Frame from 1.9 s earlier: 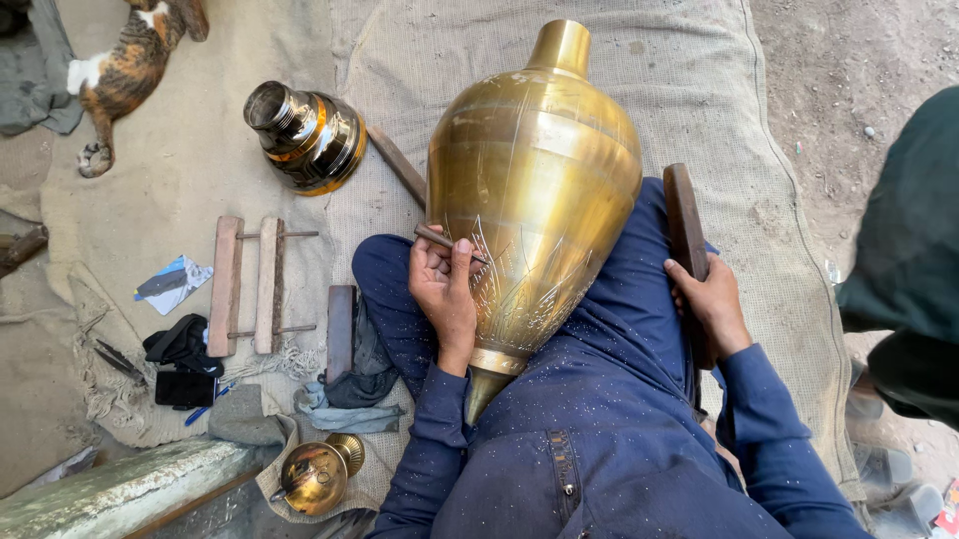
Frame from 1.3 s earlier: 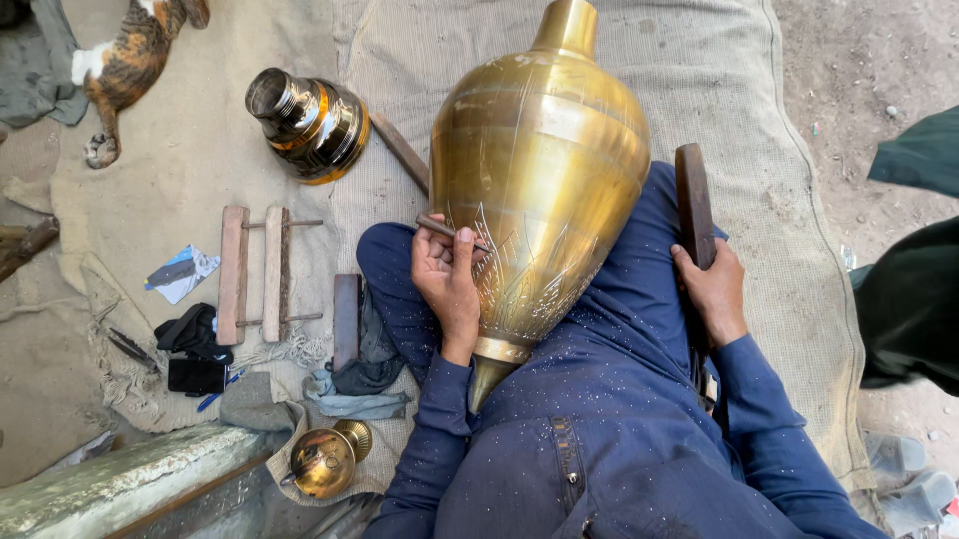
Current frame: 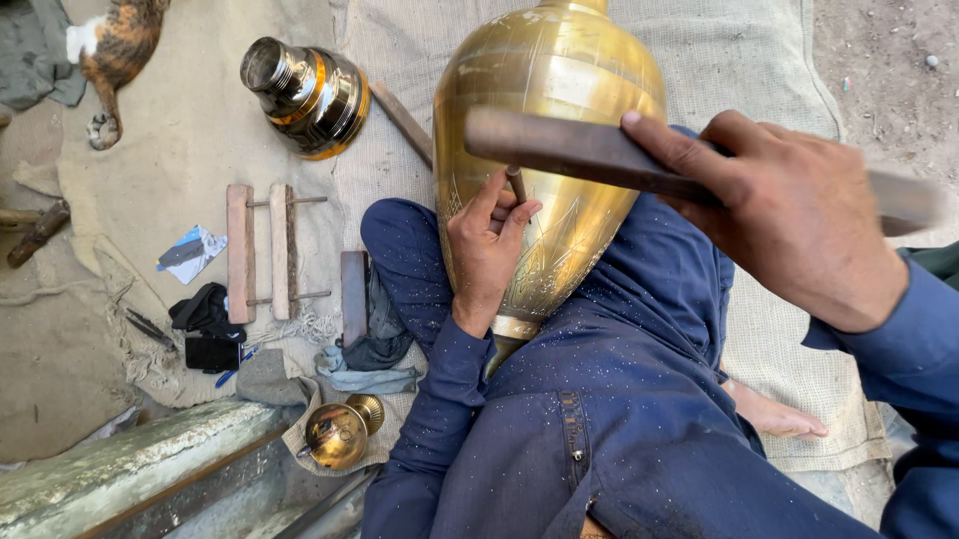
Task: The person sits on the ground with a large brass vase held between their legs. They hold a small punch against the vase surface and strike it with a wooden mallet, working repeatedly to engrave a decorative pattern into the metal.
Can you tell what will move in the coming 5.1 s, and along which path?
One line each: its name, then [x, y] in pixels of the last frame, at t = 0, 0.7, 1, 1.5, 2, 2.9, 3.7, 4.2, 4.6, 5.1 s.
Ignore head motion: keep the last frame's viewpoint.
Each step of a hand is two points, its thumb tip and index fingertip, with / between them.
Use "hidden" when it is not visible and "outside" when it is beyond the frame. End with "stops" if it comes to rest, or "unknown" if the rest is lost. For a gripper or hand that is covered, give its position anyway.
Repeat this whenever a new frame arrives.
small metal punch: [518, 187] [517, 192] [524, 203] [523, 208] [521, 202] [523, 210] [550, 181] [569, 197] [565, 192] [534, 163]
dark wooden mallet stick: [704, 169] [694, 191] [726, 207] [717, 203] [680, 197] [689, 206] [686, 259] [689, 261] [702, 252] [696, 261]
left hand: [537, 203]/[516, 164] [534, 209]/[518, 179] [542, 209]/[526, 190] [540, 213]/[526, 202] [537, 218]/[519, 183] [537, 226]/[522, 194] [549, 205]/[560, 161] [562, 212]/[588, 171] [557, 214]/[582, 169] [539, 188]/[542, 147]
right hand: [671, 208]/[632, 116] [664, 236]/[636, 135] [676, 240]/[642, 166] [666, 249]/[644, 161] [661, 252]/[647, 147] [655, 258]/[647, 150] [647, 279]/[664, 282] [658, 293]/[693, 277] [657, 272]/[682, 272] [648, 291]/[668, 282]

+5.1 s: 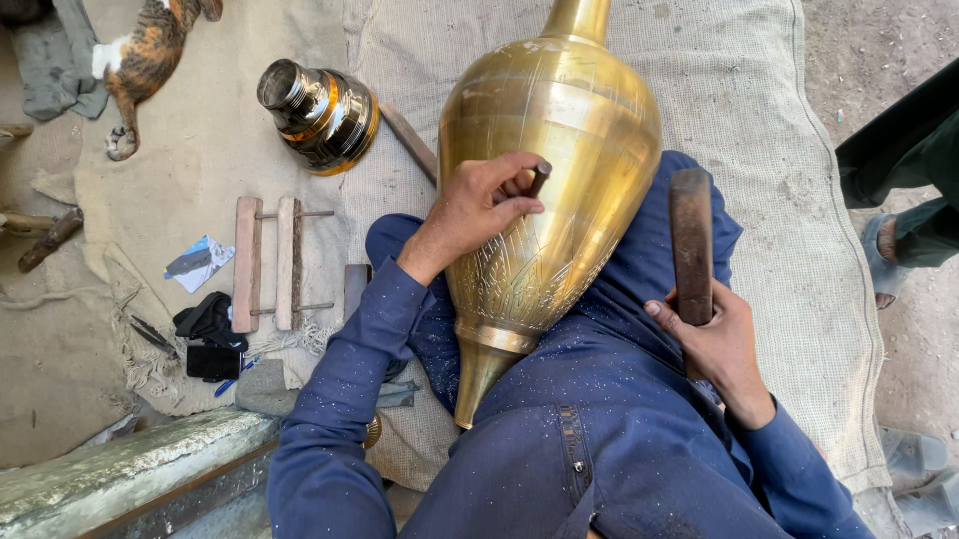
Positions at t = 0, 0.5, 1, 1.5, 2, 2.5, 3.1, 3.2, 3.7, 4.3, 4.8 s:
small metal punch: [536, 183] [570, 209] [567, 209] [564, 211] [560, 213] [560, 213] [557, 214] [554, 216] [552, 218] [548, 222] [544, 222]
dark wooden mallet stick: [694, 281] [704, 265] [697, 262] [679, 273] [691, 261] [696, 262] [682, 265] [698, 260] [675, 272] [696, 266] [683, 272]
left hand: [540, 206]/[544, 168] [564, 228]/[588, 185] [561, 231]/[587, 188] [561, 228]/[586, 184] [557, 232]/[579, 191] [553, 234]/[575, 192] [548, 238]/[571, 195] [548, 235]/[571, 193] [546, 237]/[568, 195] [537, 244]/[556, 204] [534, 240]/[554, 201]
right hand: [646, 310]/[666, 302] [652, 293]/[670, 287] [650, 289]/[679, 286] [649, 308]/[682, 293] [652, 295]/[684, 276] [652, 288]/[679, 277] [647, 304]/[688, 289] [654, 288]/[683, 284] [654, 309]/[697, 296] [649, 291]/[681, 292] [645, 295]/[678, 270]

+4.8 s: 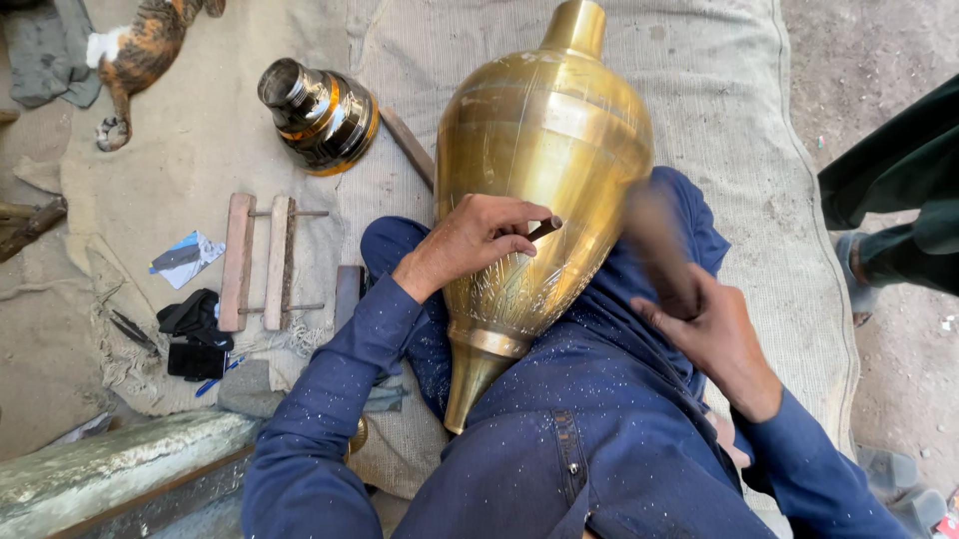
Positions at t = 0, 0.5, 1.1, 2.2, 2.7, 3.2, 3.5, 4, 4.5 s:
small metal punch: [539, 231] [536, 235] [534, 237] [508, 217] [557, 220] [566, 223] [562, 225] stops
dark wooden mallet stick: [673, 284] [656, 286] [673, 286] [652, 291] [652, 296] [680, 284] [694, 281] [704, 275] [685, 284]
left hand: [529, 248]/[551, 210] [527, 254]/[547, 215] [528, 255]/[547, 217] [508, 235]/[517, 203] [557, 242]/[572, 199] [561, 241]/[583, 204] [550, 246]/[574, 206] stops
right hand: [636, 306]/[668, 283] [637, 319]/[675, 303] [629, 309]/[663, 300] [634, 322]/[659, 285] [633, 327]/[661, 263] [662, 314]/[683, 253] [661, 316]/[712, 244] [660, 312]/[709, 241] [650, 328]/[688, 261]

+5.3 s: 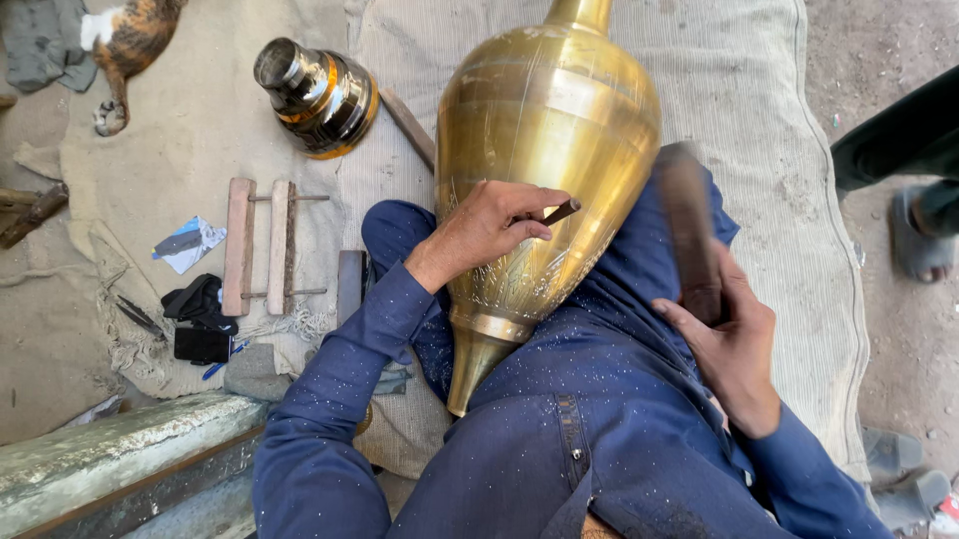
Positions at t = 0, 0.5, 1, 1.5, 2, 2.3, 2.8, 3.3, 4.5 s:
small metal punch: [556, 214] [553, 221] [550, 224] [547, 224] [543, 228] [542, 230] [538, 231] [536, 233] [549, 179]
dark wooden mallet stick: [697, 269] [684, 281] [670, 280] [676, 277] [692, 280] [664, 286] [663, 283] [672, 282] [654, 265]
left hand: [547, 234]/[569, 195] [544, 240]/[566, 201] [540, 242]/[566, 203] [539, 245]/[562, 205] [538, 247]/[554, 205] [537, 249]/[555, 211] [533, 250]/[549, 213] [531, 252]/[547, 215] [548, 202]/[559, 158]
right hand: [660, 302]/[715, 230] [649, 316]/[694, 242] [644, 320]/[674, 248] [648, 316]/[689, 245] [652, 306]/[705, 235] [646, 322]/[669, 256] [639, 323]/[672, 251] [639, 314]/[681, 241] [637, 298]/[665, 233]

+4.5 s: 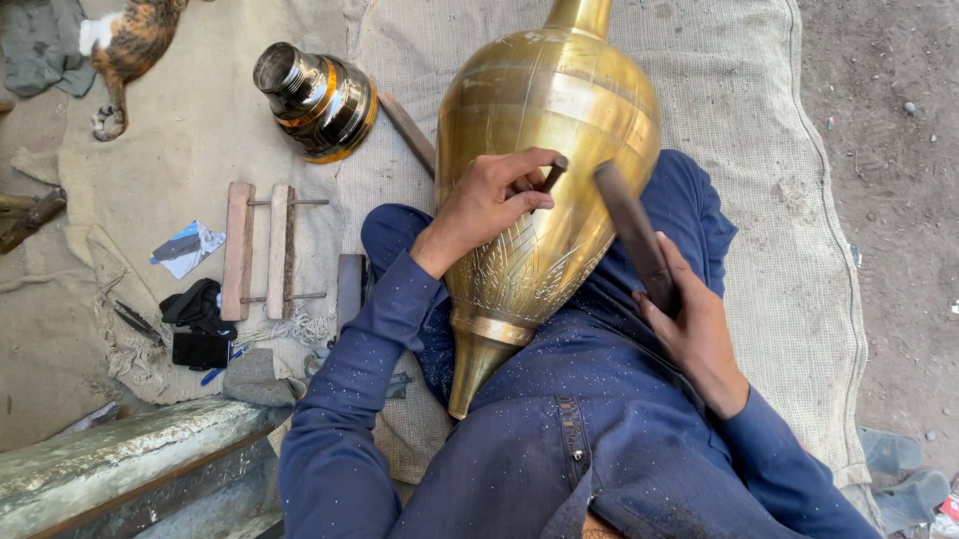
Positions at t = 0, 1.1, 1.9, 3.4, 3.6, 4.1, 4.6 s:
small metal punch: [548, 181] [559, 184] [555, 188] [547, 198] stops
dark wooden mallet stick: [653, 266] [707, 230] [692, 234] [677, 247] [686, 235] [668, 248] [670, 243]
left hand: [548, 204]/[558, 161] [554, 206]/[573, 162] [551, 212]/[567, 169] [543, 220]/[557, 178] [540, 223]/[553, 179] [538, 226]/[551, 181] [535, 227]/[547, 187]
right hand: [636, 299]/[664, 235] [674, 263]/[725, 195] [664, 269]/[703, 205] [659, 277]/[679, 213] [661, 272]/[691, 199] [644, 281]/[669, 211] [645, 283]/[683, 204]

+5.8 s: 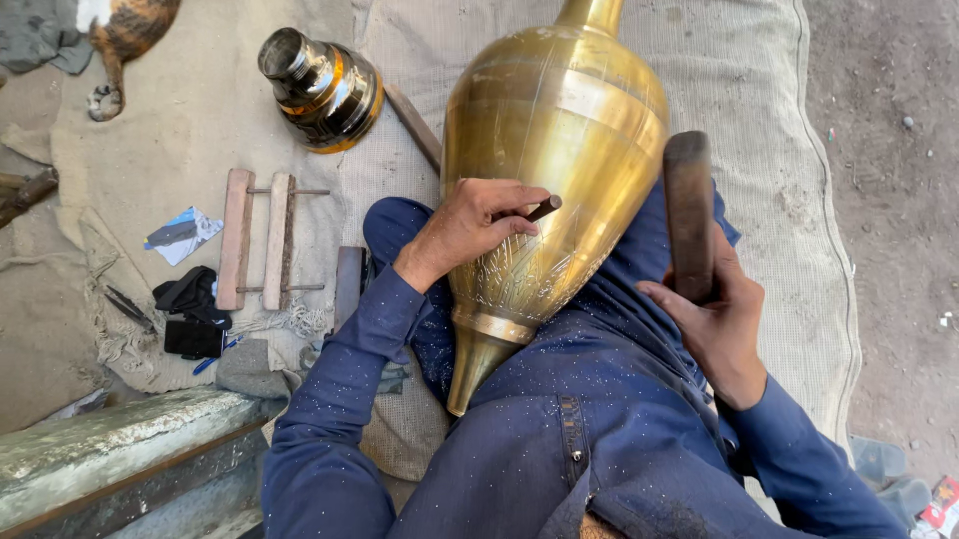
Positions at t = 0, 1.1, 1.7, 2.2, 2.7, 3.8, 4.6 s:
small metal punch: [541, 211] [472, 228] [478, 245] [496, 240] [531, 234] [537, 237] [476, 229]
dark wooden mallet stick: [692, 255] [658, 258] [637, 206] [676, 204] [693, 237] [682, 278] [596, 180]
left hand: [536, 232]/[547, 194] [494, 233]/[477, 218] [502, 248]/[473, 229] [512, 247]/[490, 224] [534, 254]/[533, 218] [537, 255]/[545, 216] [501, 235]/[471, 214]
right hand: [645, 284]/[696, 211] [638, 282]/[652, 211] [603, 239]/[564, 165] [622, 222]/[558, 172] [673, 281]/[678, 186] [663, 304]/[666, 236] [579, 217]/[541, 134]

